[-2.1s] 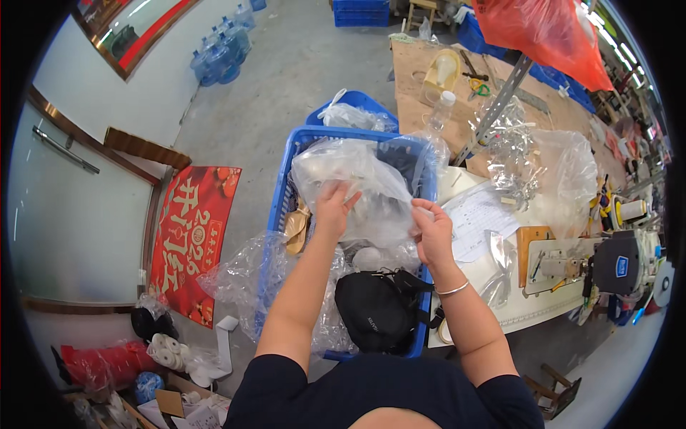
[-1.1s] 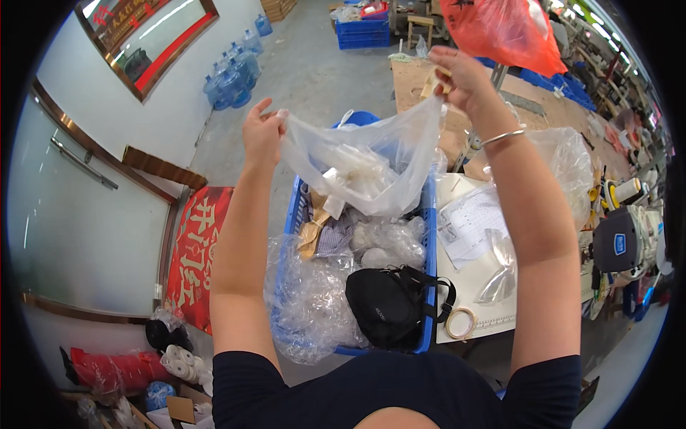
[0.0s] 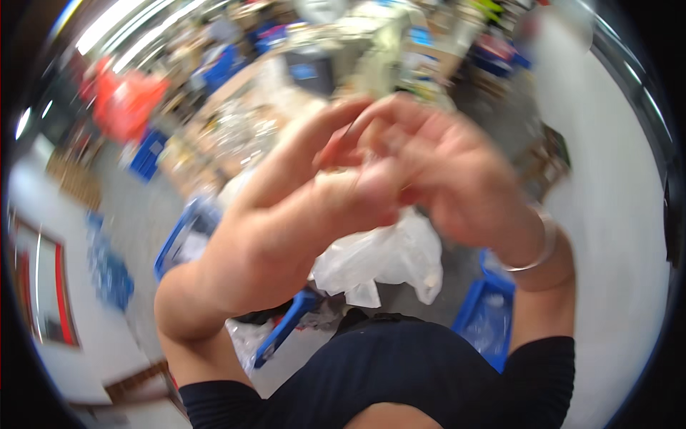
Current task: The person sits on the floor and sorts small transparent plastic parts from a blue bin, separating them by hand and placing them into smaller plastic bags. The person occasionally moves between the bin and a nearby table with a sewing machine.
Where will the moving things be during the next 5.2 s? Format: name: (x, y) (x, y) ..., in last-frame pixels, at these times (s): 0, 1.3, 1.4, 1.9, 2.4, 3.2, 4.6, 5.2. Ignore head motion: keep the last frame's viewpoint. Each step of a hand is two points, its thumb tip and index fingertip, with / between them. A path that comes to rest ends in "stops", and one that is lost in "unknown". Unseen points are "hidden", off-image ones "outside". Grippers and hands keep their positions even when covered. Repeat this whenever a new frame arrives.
white plastic bag of parts with handles: (381, 255) (441, 176) stops
left hand: (356, 168)/(367, 115) (406, 206)/(399, 191) (414, 202)/(407, 190) (455, 197)/(458, 189) (492, 255)/(495, 254) (482, 266)/(494, 259) (506, 235)/(512, 227) (493, 255)/(499, 252)
right hand: (383, 135)/(355, 145) (491, 159)/(487, 161) (483, 154)/(478, 157) (464, 175)/(464, 174) (512, 267)/(516, 266) (492, 281)/(495, 281) (495, 262)/(498, 262) (500, 275)/(503, 277)

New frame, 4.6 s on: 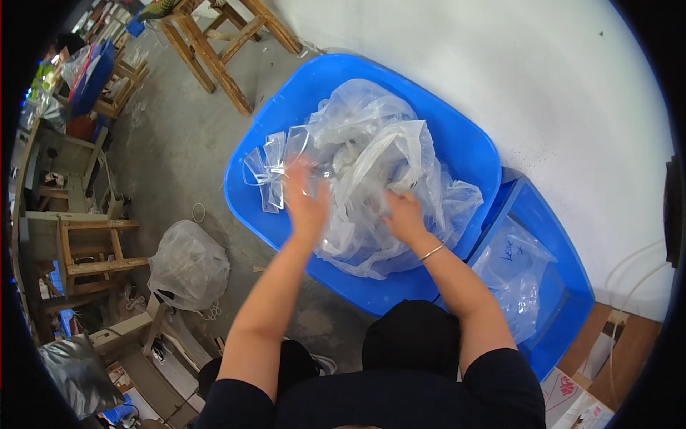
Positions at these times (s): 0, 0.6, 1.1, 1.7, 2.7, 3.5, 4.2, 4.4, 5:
crumpled translucent plastic bag: (388, 204) (388, 209) (398, 206) (367, 227) (321, 263) (394, 232) (290, 286) stops
bundle of clear strips with teal label: hidden (395, 201) (417, 234) (437, 259) (231, 244) (228, 246) (258, 228) (243, 236) (254, 240)
silvery tie ribbon: hidden hidden (407, 243) (442, 265) (239, 249) (229, 251) (257, 238) (244, 250) (256, 253)
left hand: (325, 182)/(309, 159) (366, 206)/(365, 186) (394, 265)/(406, 249) (406, 311)/(423, 305) (247, 267)/(228, 268) (225, 276)/(228, 242) (261, 256)/(265, 216) (260, 271)/(243, 230) (262, 270)/(245, 235)
right hand: (386, 214)/(388, 204) (416, 196)/(422, 186) (438, 207)/(438, 193) (460, 187)/(451, 188) (353, 245)/(352, 228) (418, 222)/(401, 204) (286, 218)/(281, 199) (263, 253)/(262, 233) (279, 246)/(287, 252)

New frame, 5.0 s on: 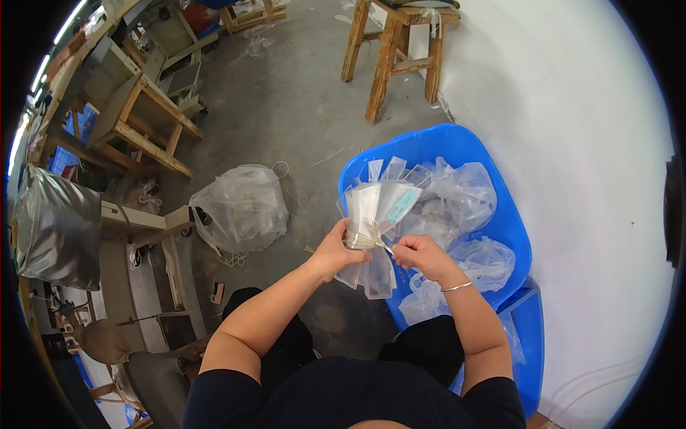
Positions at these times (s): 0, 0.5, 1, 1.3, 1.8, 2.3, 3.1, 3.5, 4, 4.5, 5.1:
bundle of clear strips with teal label: (371, 231) (378, 228) (372, 222) (383, 229) (412, 265) (383, 223) (406, 233) (412, 198) (356, 229) (341, 236) (365, 241)
silvery tie ribbon: (369, 241) (382, 230) (426, 222) (390, 228) (390, 239) (495, 222) hidden hidden hidden (404, 311) (404, 311)
left hand: (371, 257)/(357, 221) (380, 250)/(368, 219) (369, 234)/(361, 217) (374, 247)/(377, 218) (373, 296)/(393, 222) (381, 250)/(361, 219) (369, 238)/(394, 218) (390, 212)/(392, 205) (327, 231)/(379, 209) (279, 213)/(375, 212) (328, 232)/(380, 226)
right hand: (396, 247)/(397, 255) (403, 253)/(397, 238) (499, 211)/(504, 197) (435, 223)/(436, 204) (437, 180)/(428, 187) (532, 221)/(539, 210) (408, 257)/(422, 221) (422, 230)/(451, 203) (385, 247)/(390, 230) (391, 242)/(392, 217) (389, 254)/(390, 239)

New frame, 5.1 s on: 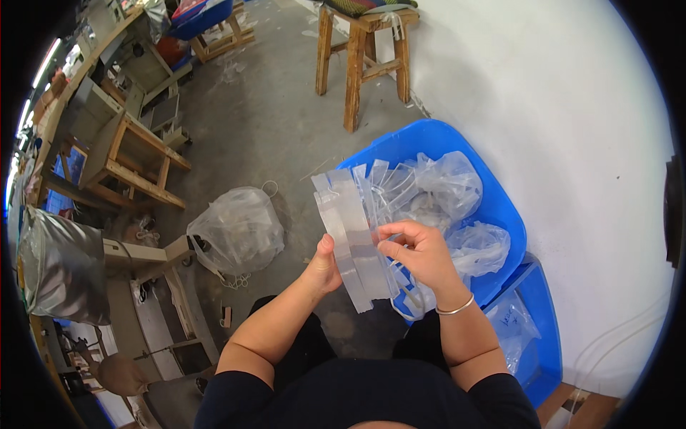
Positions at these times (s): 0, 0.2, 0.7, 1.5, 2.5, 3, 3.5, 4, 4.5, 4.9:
left hand: (320, 236)/(370, 225) (323, 240)/(372, 224) (319, 233)/(372, 224) (328, 243)/(372, 225) (328, 243)/(367, 226) (343, 251)/(370, 230) (351, 258)/(373, 231) (347, 254)/(371, 231) (335, 239)/(368, 227) (332, 239)/(368, 225)
right hand: (381, 248)/(380, 234) (385, 251)/(381, 237) (391, 240)/(391, 229) (382, 250)/(380, 247) (378, 252)/(376, 245) (380, 254)/(380, 251) (383, 261)/(381, 257) (385, 254)/(388, 252) (387, 247)/(383, 239) (379, 251)/(381, 241)

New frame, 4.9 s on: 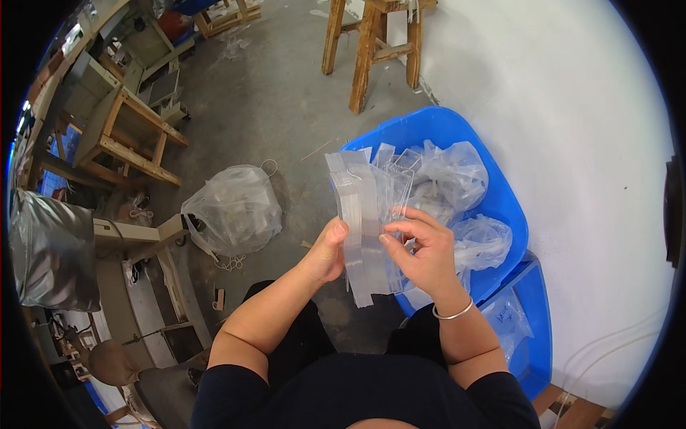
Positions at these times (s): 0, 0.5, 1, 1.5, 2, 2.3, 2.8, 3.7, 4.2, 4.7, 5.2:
bundle of clear strips with teal label: (367, 225) (368, 225) (367, 225) (366, 225) (379, 222) (376, 220) (371, 212) (348, 215) (381, 215) (403, 249) (404, 239)
silvery tie ribbon: hidden hidden hidden hidden hidden hidden hidden (442, 257) (457, 235) (497, 166) (384, 241)
left hand: (341, 225)/(376, 211) (344, 224)/(378, 211) (341, 229)/(376, 209) (335, 232)/(380, 213) (361, 233)/(387, 212) (384, 235)/(382, 211) (389, 239)/(383, 204) (342, 221)/(361, 214) (356, 212)/(403, 194) (405, 238)/(427, 241) (389, 284)/(401, 234)
right hand: (388, 239)/(391, 230) (391, 239)/(392, 230) (384, 242)/(387, 232) (392, 240)/(395, 234) (402, 234)/(405, 229) (401, 228)/(404, 224) (394, 234)/(398, 228) (471, 249)/(476, 238) (473, 145)/(461, 138) unknown

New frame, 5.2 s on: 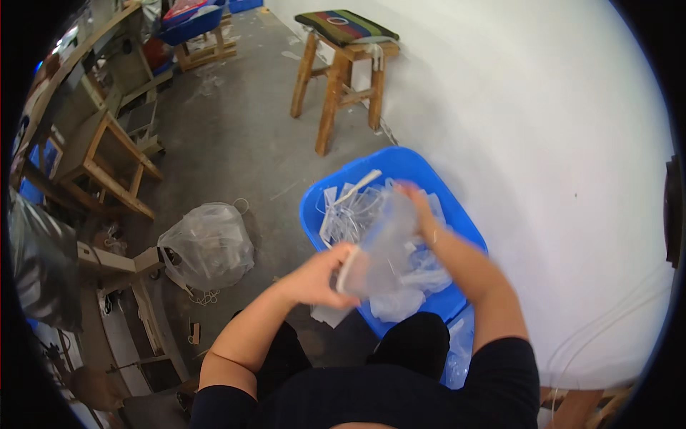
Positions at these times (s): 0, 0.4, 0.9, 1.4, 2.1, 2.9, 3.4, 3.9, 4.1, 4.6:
bundle of clear strips with teal label: (367, 263) (328, 263) (321, 286) (330, 270) (320, 277) (318, 280) (324, 285) (329, 267) (328, 269) (320, 269)
silvery tie ribbon: (348, 268) (350, 276) (302, 251) (300, 262) (326, 257) hidden hidden (329, 265) (326, 268) (314, 269)
left hand: (357, 302)/(363, 259) (346, 282)/(348, 263) (331, 266)/(336, 263) (323, 251)/(326, 246) (319, 254)/(321, 256) (323, 249)/(323, 256) (320, 270)/(318, 260) (304, 262)/(304, 259) (305, 269)/(300, 255) (316, 292)/(308, 266)
right hand: (391, 189)/(387, 190) (353, 295)/(355, 294) (334, 279)/(338, 275) (323, 250)/(320, 257) (330, 249)/(331, 246) (324, 258)/(321, 258) (319, 261)/(322, 260) (350, 260)/(347, 256) (390, 254)/(392, 248) (379, 272)/(384, 267)

